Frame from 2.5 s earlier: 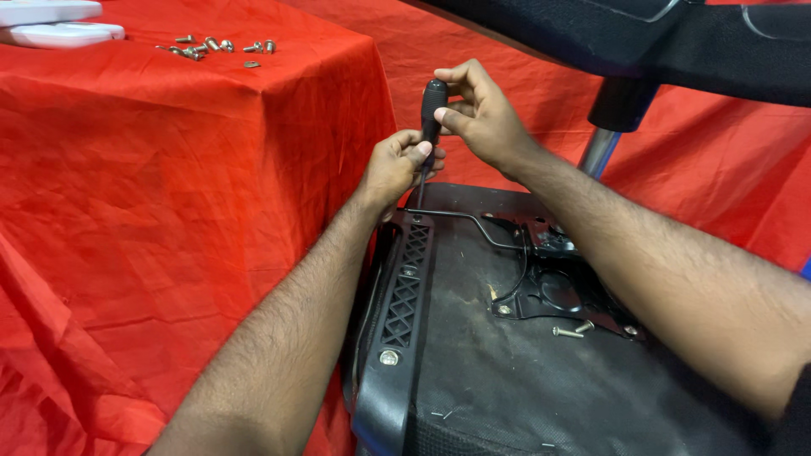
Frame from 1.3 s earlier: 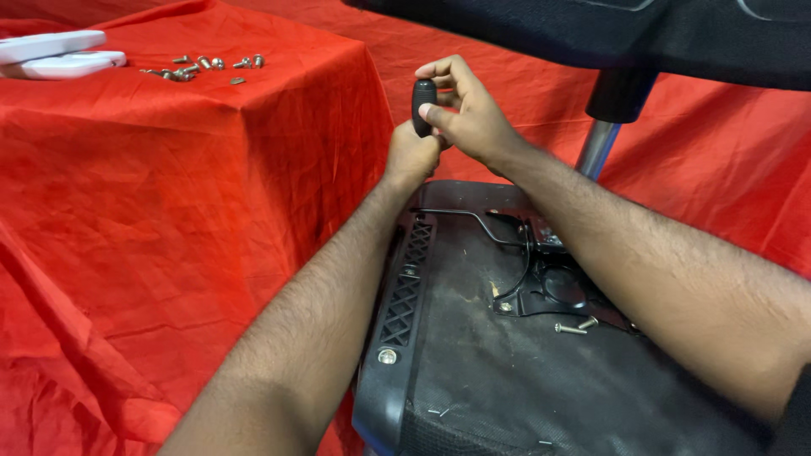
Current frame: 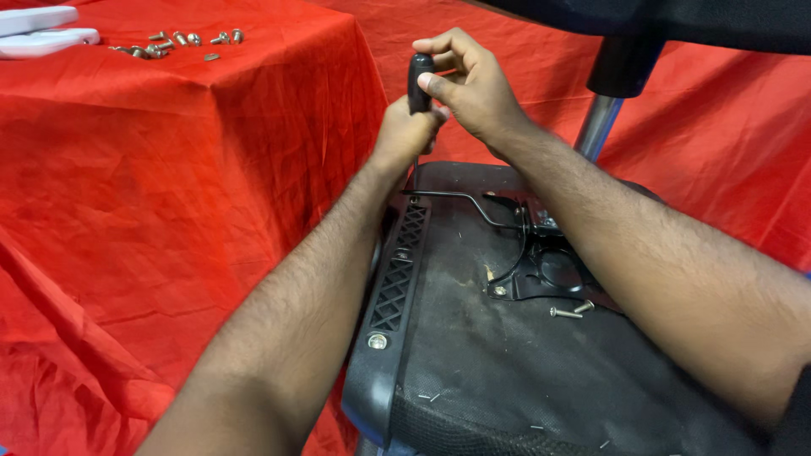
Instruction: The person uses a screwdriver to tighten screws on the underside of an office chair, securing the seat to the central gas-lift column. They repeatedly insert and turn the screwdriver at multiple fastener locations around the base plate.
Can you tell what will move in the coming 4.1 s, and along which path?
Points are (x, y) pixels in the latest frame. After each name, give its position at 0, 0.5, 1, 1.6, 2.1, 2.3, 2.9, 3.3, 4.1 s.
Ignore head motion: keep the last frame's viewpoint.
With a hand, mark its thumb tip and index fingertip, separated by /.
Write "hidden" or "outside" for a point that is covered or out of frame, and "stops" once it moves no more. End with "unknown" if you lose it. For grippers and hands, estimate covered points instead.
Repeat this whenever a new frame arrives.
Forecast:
black-handled screwdriver: (419, 104) (420, 104) (441, 71) (546, 145) (555, 159) (554, 161) (550, 166) (553, 182) (545, 184)
left hand: (455, 112)/(450, 117) (436, 112)/(426, 112) (445, 89)/(439, 85) (555, 169)/(547, 151) (558, 175)/(550, 159) (558, 177)/(552, 162) (549, 183)/(550, 169) (563, 197)/(539, 173) (567, 196)/(559, 139)
right hand: (423, 81)/(421, 49) (431, 81)/(426, 46) (449, 38)/outside (559, 126)/(563, 55) (570, 140)/(578, 72) (570, 141)/(576, 76) (574, 145)/(576, 81) (537, 151)/(557, 98) (565, 150)/(572, 113)

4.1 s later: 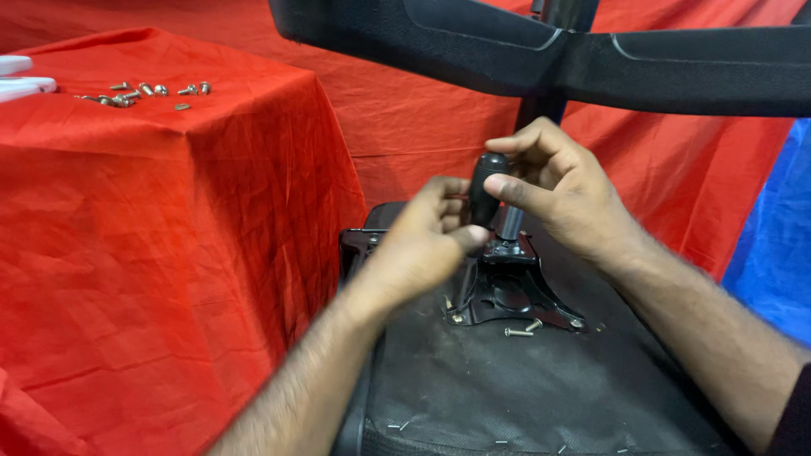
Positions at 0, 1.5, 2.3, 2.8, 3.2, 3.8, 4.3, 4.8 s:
black-handled screwdriver: (480, 214) (493, 204) (488, 212) (474, 212) (473, 215) (469, 211) (484, 210) (493, 214)
left hand: (498, 223)/(489, 177) (493, 211)/(482, 184) (491, 224)/(475, 193) (473, 227)/(461, 193) (473, 235)/(451, 196) (468, 219)/(458, 196) (482, 224)/(470, 193) (491, 227)/(476, 195)
right hand: (493, 185)/(495, 156) (512, 177)/(504, 147) (498, 183)/(502, 150) (488, 181)/(480, 148) (474, 185)/(478, 149) (488, 182)/(479, 147) (493, 181)/(495, 147) (490, 184)/(499, 150)

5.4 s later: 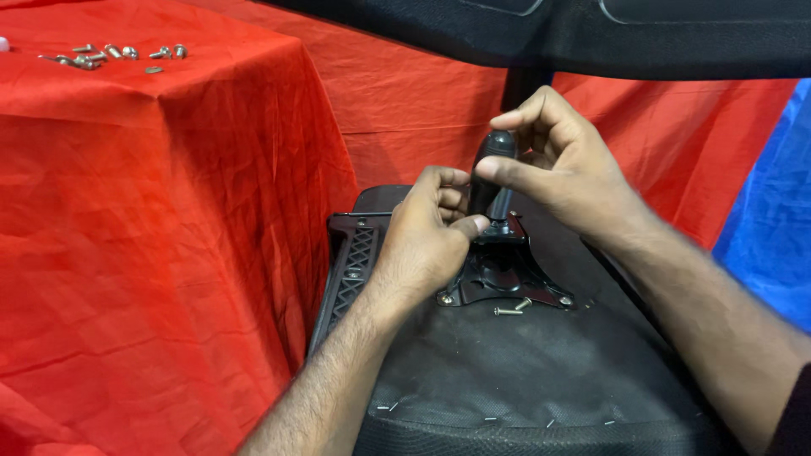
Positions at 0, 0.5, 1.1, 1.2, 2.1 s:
black-handled screwdriver: (480, 199) (483, 201) (506, 196) (521, 195) (526, 296)
left hand: (480, 220)/(464, 184) (481, 219)/(470, 190) (489, 210)/(489, 187) (504, 214)/(503, 191) (481, 315)/(470, 262)
right hand: (486, 167)/(493, 128) (487, 171)/(503, 129) (528, 157)/(529, 125) (562, 143)/(562, 116) (582, 326)/(567, 261)

